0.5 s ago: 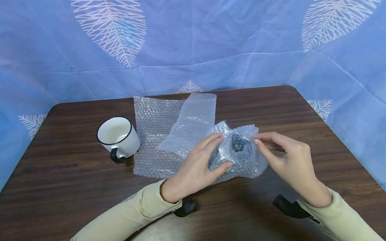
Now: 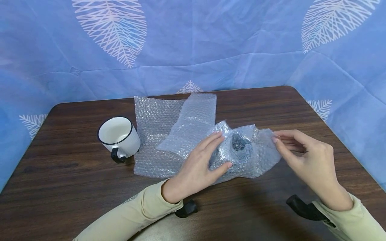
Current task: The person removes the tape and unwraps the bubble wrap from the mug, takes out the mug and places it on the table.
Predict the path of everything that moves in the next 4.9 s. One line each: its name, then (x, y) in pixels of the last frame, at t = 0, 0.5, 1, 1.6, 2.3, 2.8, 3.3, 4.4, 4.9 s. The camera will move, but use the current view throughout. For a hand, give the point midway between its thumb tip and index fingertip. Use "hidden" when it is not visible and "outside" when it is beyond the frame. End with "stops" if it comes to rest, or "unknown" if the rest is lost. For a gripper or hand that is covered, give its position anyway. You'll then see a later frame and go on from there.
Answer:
clear bubble wrap sheet: (247, 155) (251, 155) (254, 156) (256, 156) (254, 161) (255, 168) (255, 173) (248, 178) (251, 175)
right hand: (279, 138) (296, 140) (308, 147) (310, 152) (283, 142) (263, 139) (258, 138) (256, 124) (258, 113)

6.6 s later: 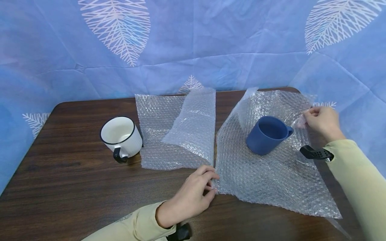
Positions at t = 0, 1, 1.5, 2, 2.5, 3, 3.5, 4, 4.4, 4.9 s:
blue mug: (268, 135) (269, 134) (269, 135) (270, 136) (262, 135) (244, 139) (224, 158) (231, 160) (234, 148) (243, 133)
clear bubble wrap sheet: (273, 159) (277, 156) (277, 158) (277, 160) (272, 152) (272, 152) (272, 152) (272, 152) (275, 142) (287, 137)
left hand: (222, 186) (232, 186) (234, 187) (238, 189) (228, 185) (208, 183) (203, 184) stops
right hand: (310, 114) (299, 126) (295, 127) (298, 137) (293, 142) (276, 153) (257, 170) (259, 172) (260, 160) (263, 146)

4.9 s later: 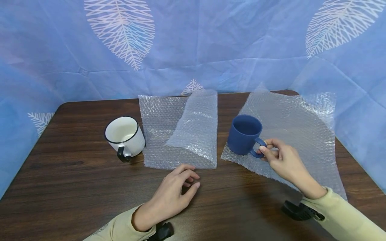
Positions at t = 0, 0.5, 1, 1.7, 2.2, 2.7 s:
blue mug: (244, 135) (245, 123) (231, 122) (230, 130) (225, 129) (225, 129)
clear bubble wrap sheet: (288, 137) (297, 137) (296, 142) stops
right hand: (265, 147) (261, 136) (244, 136) (244, 144) (233, 145) (232, 145)

